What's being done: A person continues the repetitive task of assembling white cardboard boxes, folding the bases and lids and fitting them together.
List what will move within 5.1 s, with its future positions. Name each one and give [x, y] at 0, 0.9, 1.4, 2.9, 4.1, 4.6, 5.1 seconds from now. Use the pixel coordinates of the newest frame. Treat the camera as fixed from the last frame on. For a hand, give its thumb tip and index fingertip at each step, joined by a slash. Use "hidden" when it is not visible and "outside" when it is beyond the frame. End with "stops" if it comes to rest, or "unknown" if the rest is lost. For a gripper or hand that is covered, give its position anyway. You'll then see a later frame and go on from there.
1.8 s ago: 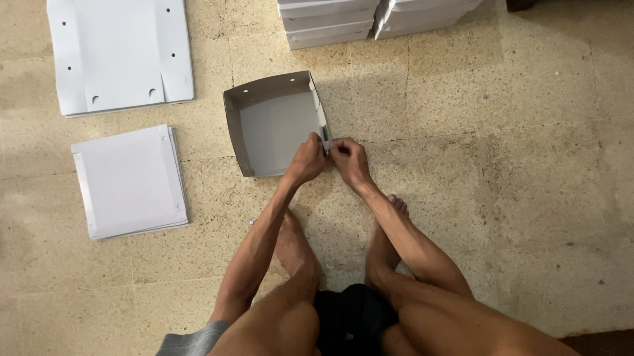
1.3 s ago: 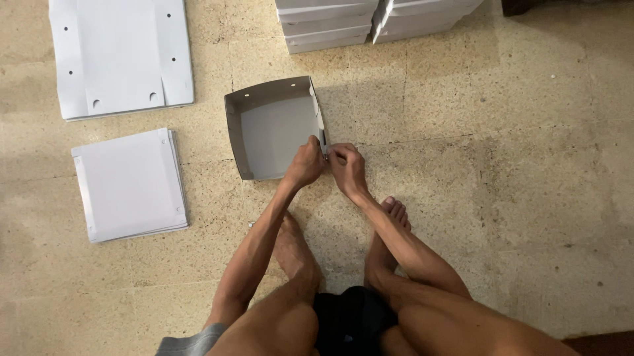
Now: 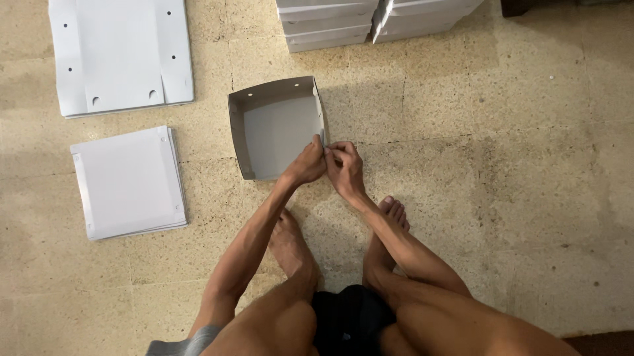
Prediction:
open cardboard box base: [277, 129] [268, 151] [266, 153] [267, 156] [258, 117] [267, 122] [261, 121]
left hand: [331, 153]/[327, 152] [323, 158]/[324, 163] [322, 160]/[323, 165] [301, 167]/[311, 161] [224, 159]/[219, 151] [234, 164]/[233, 157] [300, 168]/[299, 159]
right hand: [326, 150]/[323, 154] [328, 158]/[330, 162] [321, 163]/[324, 169] [313, 173]/[325, 173] [324, 147]/[323, 131] [295, 173]/[298, 133] [304, 168]/[308, 143]

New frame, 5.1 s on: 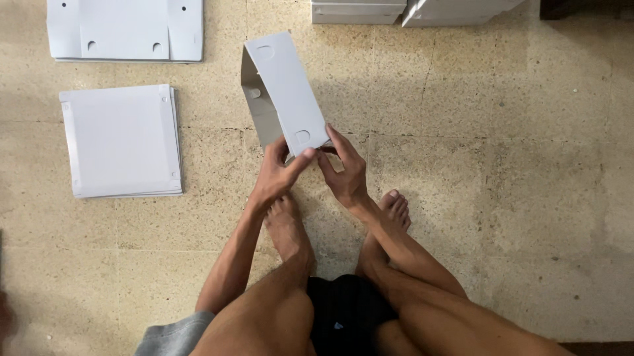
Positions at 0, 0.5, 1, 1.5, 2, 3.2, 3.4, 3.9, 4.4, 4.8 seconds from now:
open cardboard box base: [282, 95] [294, 86] [291, 90] [295, 91] [289, 98] [301, 110] [306, 107] [314, 108] stops
left hand: [318, 152]/[316, 142] [320, 145]/[310, 145] [328, 153]/[314, 155] [326, 151]/[309, 153] [348, 156]/[322, 140] [263, 157]/[267, 163] [270, 148]/[270, 143] [290, 117]/[265, 88] [289, 122]/[271, 86] [289, 123]/[271, 87]
right hand: [321, 153]/[329, 126] [324, 150]/[325, 125] [323, 154]/[323, 129] [323, 152]/[324, 127] [323, 160]/[321, 149] [341, 142]/[352, 143] [352, 141]/[359, 143] [354, 105]/[358, 84] [349, 104]/[356, 85] [346, 104]/[355, 86]

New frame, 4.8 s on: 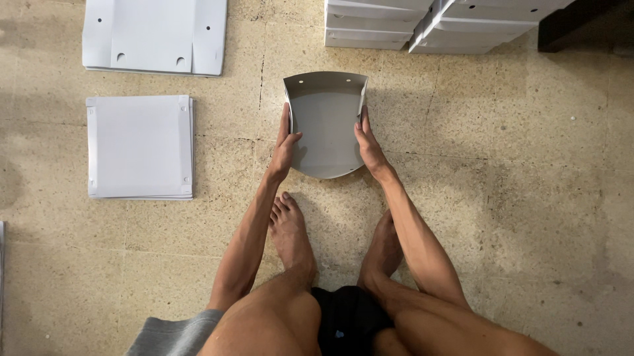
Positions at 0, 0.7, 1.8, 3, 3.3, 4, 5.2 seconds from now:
flat cardboard lid sheet: [140, 146] [140, 146] [140, 146] [135, 148] [131, 149] [89, 157] [122, 92]
left hand: [301, 136]/[286, 102] [291, 172]/[286, 181] [182, 115]/[156, 91] [183, 111]/[179, 93] [162, 105]/[160, 94] [76, 122]/[65, 110] [44, 133]/outside
right hand: [356, 121]/[364, 104] [361, 170]/[374, 173] [399, 135]/[393, 162] [388, 160]/[390, 172] [390, 158]/[392, 170] [388, 161]/[390, 174] [384, 127]/[388, 100]

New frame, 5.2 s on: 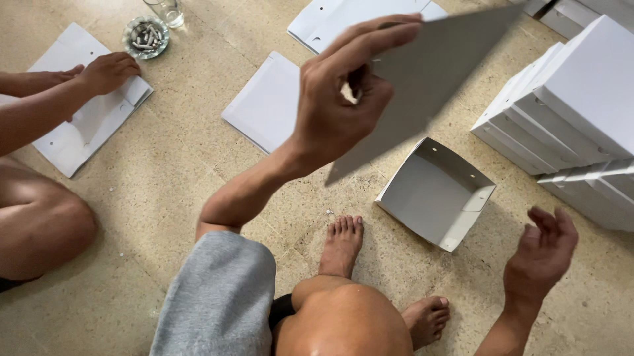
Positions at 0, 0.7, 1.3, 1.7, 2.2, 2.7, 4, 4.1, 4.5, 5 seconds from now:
open cardboard box base: [436, 194] [436, 194] [436, 194] [414, 179] [402, 149] [394, 148] stops
flat cardboard lid sheet: [416, 84] [497, 196] [512, 219] [542, 231] [526, 232] [494, 252] [461, 240] stops
left hand: [372, 80]/[414, 33] [428, 152]/[417, 136] [428, 157]/[418, 137] [384, 162]/[378, 167] [420, 130]/[425, 110] [461, 224]/[474, 187] [527, 233]/[518, 229] [518, 233]/[519, 228] [516, 223]/[517, 220] [509, 233]/[511, 231]
right hand: [535, 228]/[556, 210] [526, 250]/[511, 256] [553, 264]/[539, 271] [579, 276]/[563, 285] [563, 274]/[554, 276] [521, 280]/[539, 266] [525, 243]/[519, 239] [523, 243]/[517, 240] [517, 235]/[512, 234] [517, 234]/[513, 232]

